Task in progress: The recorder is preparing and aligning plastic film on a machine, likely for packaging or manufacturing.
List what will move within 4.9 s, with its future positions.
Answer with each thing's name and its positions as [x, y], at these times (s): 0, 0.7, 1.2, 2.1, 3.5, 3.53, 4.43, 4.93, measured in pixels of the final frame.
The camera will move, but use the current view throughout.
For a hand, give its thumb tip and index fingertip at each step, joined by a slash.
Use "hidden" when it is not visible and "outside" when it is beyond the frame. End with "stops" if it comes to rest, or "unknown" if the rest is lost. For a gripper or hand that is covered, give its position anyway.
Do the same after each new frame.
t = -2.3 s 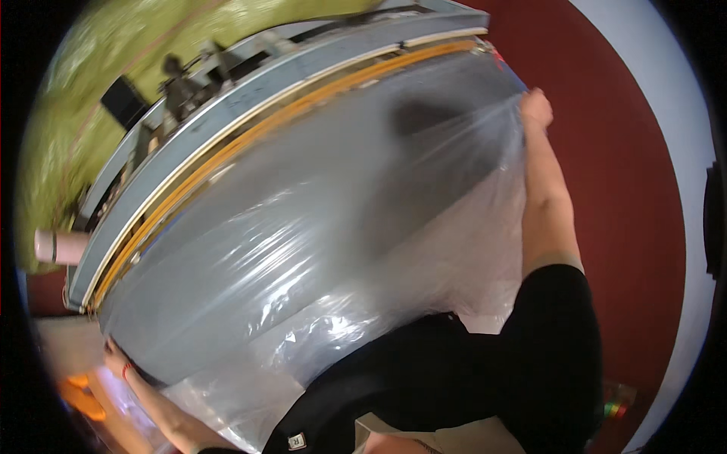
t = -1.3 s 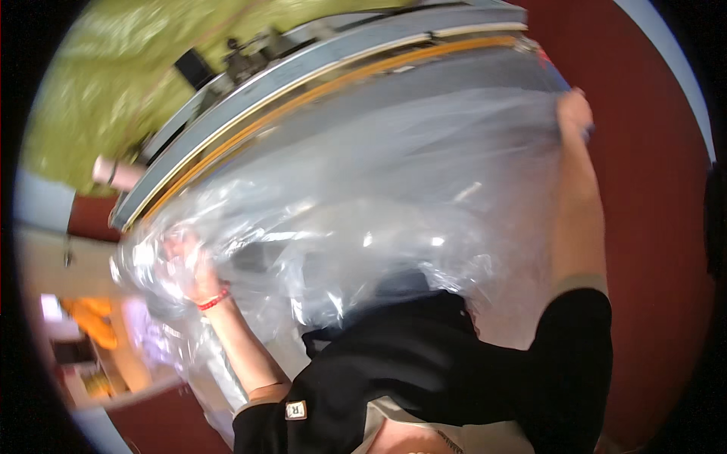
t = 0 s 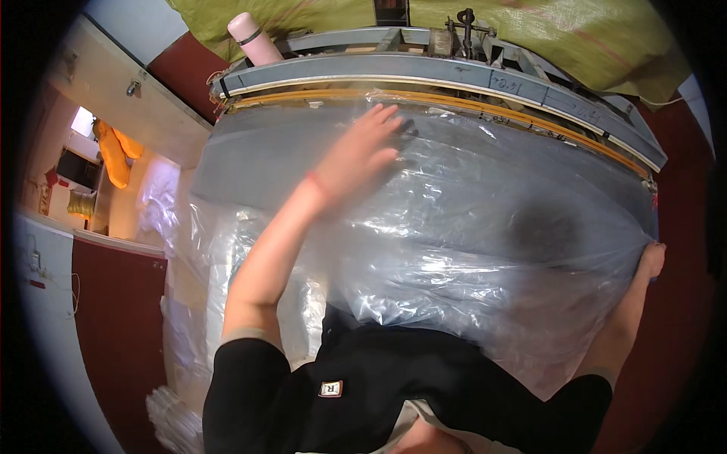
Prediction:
large clear plastic film sheet: [443, 238] [429, 230] [460, 212] [454, 207] [371, 232] [370, 231] [381, 227] [446, 222]
left hand: [384, 161]/[385, 135] [349, 139]/[340, 134] [284, 98]/[289, 106] [260, 102]/[263, 108] [343, 158]/[335, 156] [333, 164]/[327, 162] [225, 167]/[218, 153] [227, 124]/[218, 122]
right hand: [656, 242]/[659, 247] [672, 261]/[669, 259] [658, 201]/[656, 202] [645, 169]/[644, 171] [440, 119]/[434, 116] [463, 111]/[456, 107] [663, 241]/[664, 246] [654, 235]/[655, 235]

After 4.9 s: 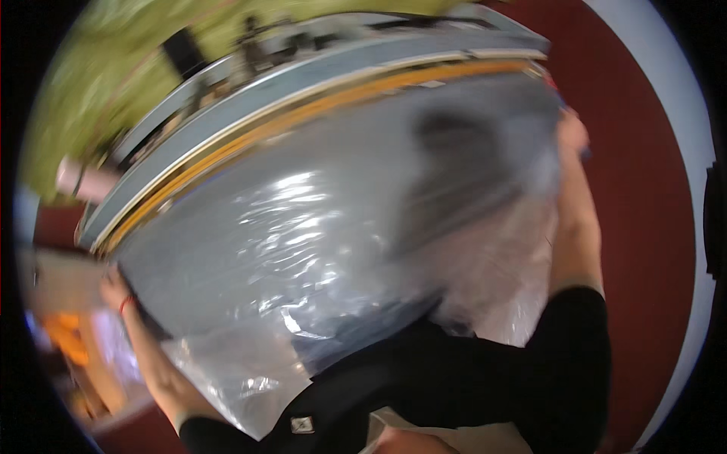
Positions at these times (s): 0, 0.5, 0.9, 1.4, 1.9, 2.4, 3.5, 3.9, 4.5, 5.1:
large clear plastic film sheet: [346, 244] [386, 222] [373, 301] [320, 305] [333, 256] [315, 270] [327, 257] [357, 231] [351, 220] [292, 259]
left hand: [114, 264]/[107, 266] [497, 258]/[494, 234] [362, 411]/[380, 385] [133, 388]/[133, 375] [145, 321]/[129, 304] [177, 276]/[158, 257] [187, 232]/[179, 227] [133, 224]/[139, 228] [125, 217]/[127, 218] [106, 292]/[103, 294]
right hand: [565, 114]/[566, 113] [559, 108]/[560, 113] [556, 106]/[558, 110] [561, 106]/[564, 111] [564, 108]/[567, 112] [562, 107]/[566, 110] [604, 121]/[596, 119] [561, 79]/[560, 79] [536, 66]/[534, 72] [272, 115]/[284, 100]

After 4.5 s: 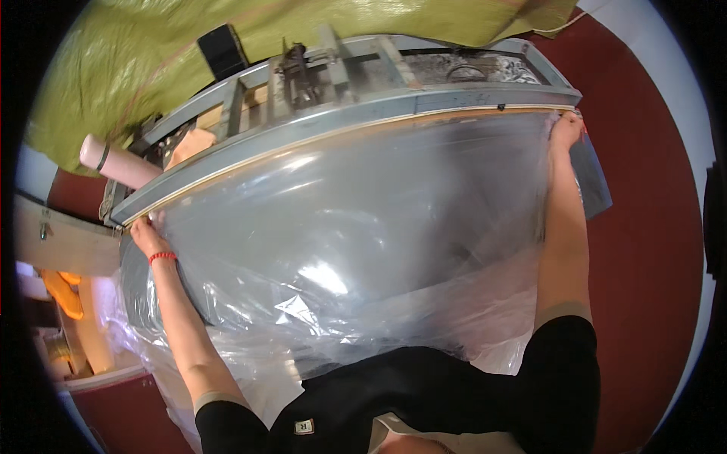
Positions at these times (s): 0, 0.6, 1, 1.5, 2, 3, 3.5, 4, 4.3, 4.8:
large clear plastic film sheet: [363, 250] [302, 278] [332, 271] [356, 303] [363, 295] [370, 270] [376, 262] [360, 251] [357, 253] [355, 301]
left hand: [143, 209]/[146, 210] [118, 281]/[114, 282] [192, 307]/[178, 288] [222, 367]/[217, 362] [251, 346]/[238, 334] [208, 208]/[202, 206] [169, 201]/[171, 203] [161, 200]/[163, 206] [154, 207]/[159, 208] [189, 252]/[176, 247]
right hand: [565, 108]/[563, 113] [298, 149]/[310, 135] [489, 146]/[491, 148] [563, 161]/[565, 163] [560, 163]/[562, 166] [577, 174]/[574, 173] [543, 120]/[541, 122] [526, 104]/[529, 110] [532, 104]/[528, 109] [586, 144]/[591, 129]

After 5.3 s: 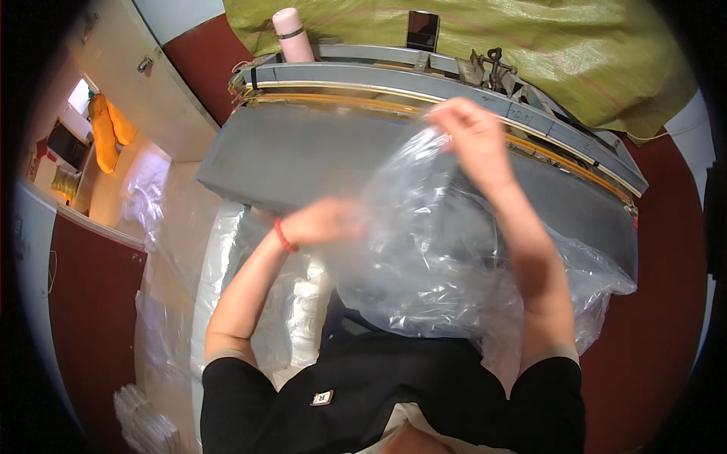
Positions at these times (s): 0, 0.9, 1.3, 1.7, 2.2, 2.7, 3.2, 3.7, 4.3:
large clear plastic film sheet: [443, 250] [408, 226] [453, 223] [461, 243] [468, 262] [464, 265] [419, 238] [415, 243] [434, 238]
left hand: [363, 234]/[366, 226] [265, 142]/[254, 123] [217, 113]/[212, 111] [531, 340]/[551, 313] [502, 311]/[504, 301] [389, 245]/[414, 226] [145, 114]/[142, 102] [322, 180]/[323, 150] [339, 133]/[335, 129]
right hand: [437, 113]/[431, 119] [633, 249]/[634, 253] [626, 237]/[626, 239] unknown

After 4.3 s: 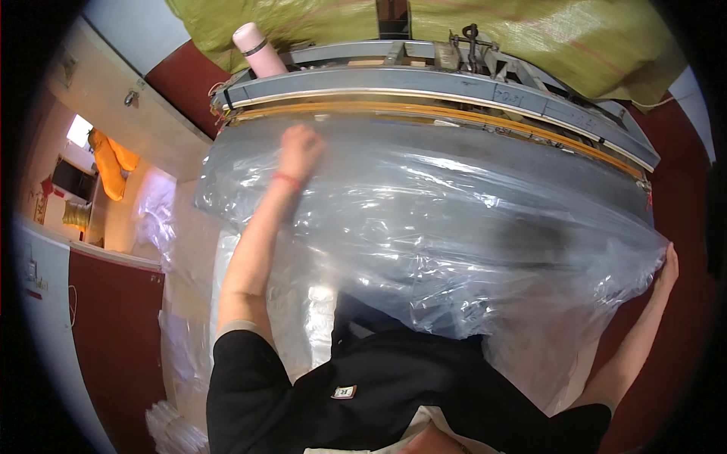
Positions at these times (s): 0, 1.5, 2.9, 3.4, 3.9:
large clear plastic film sheet: [432, 238] [418, 214] [438, 245] [452, 230] [454, 213]
left hand: [321, 142]/[316, 138] [228, 141]/[223, 140] [303, 153]/[299, 154] [300, 125]/[298, 129] [280, 109]/[277, 114]
right hand: [671, 245]/[666, 242] [479, 109]/[487, 103] [627, 224]/[629, 233] [630, 203]/[628, 207] [615, 159]/[617, 164]

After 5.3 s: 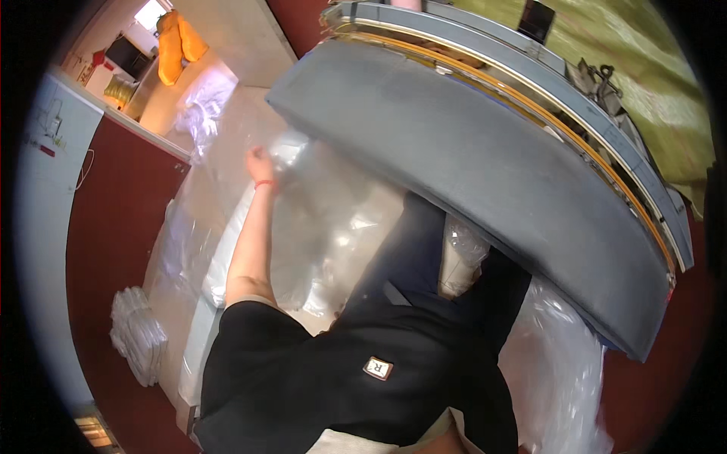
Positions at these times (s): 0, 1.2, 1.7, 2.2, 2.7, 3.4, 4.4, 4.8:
large clear plastic film sheet: [278, 204] [249, 190] [405, 249] [446, 165] [497, 209] [517, 229] [433, 194] [433, 194]
large clear plastic film sheet: hidden hidden hidden hidden hidden hidden [255, 236] [250, 278]
left hand: [263, 149]/[260, 148] [423, 199]/[430, 187] [377, 229]/[387, 221] [333, 34]/[329, 21] [367, 82]/[355, 69] [324, 67]/[316, 54] [234, 209]/[221, 206] [210, 329]/[212, 330]
right hand: [602, 369]/[608, 362] [401, 237]/[393, 215] [656, 361]/[656, 358] [641, 331]/[640, 330] [670, 318]/[666, 322] [641, 306]/[653, 307] [655, 243]/[667, 239] [649, 209]/[662, 197]

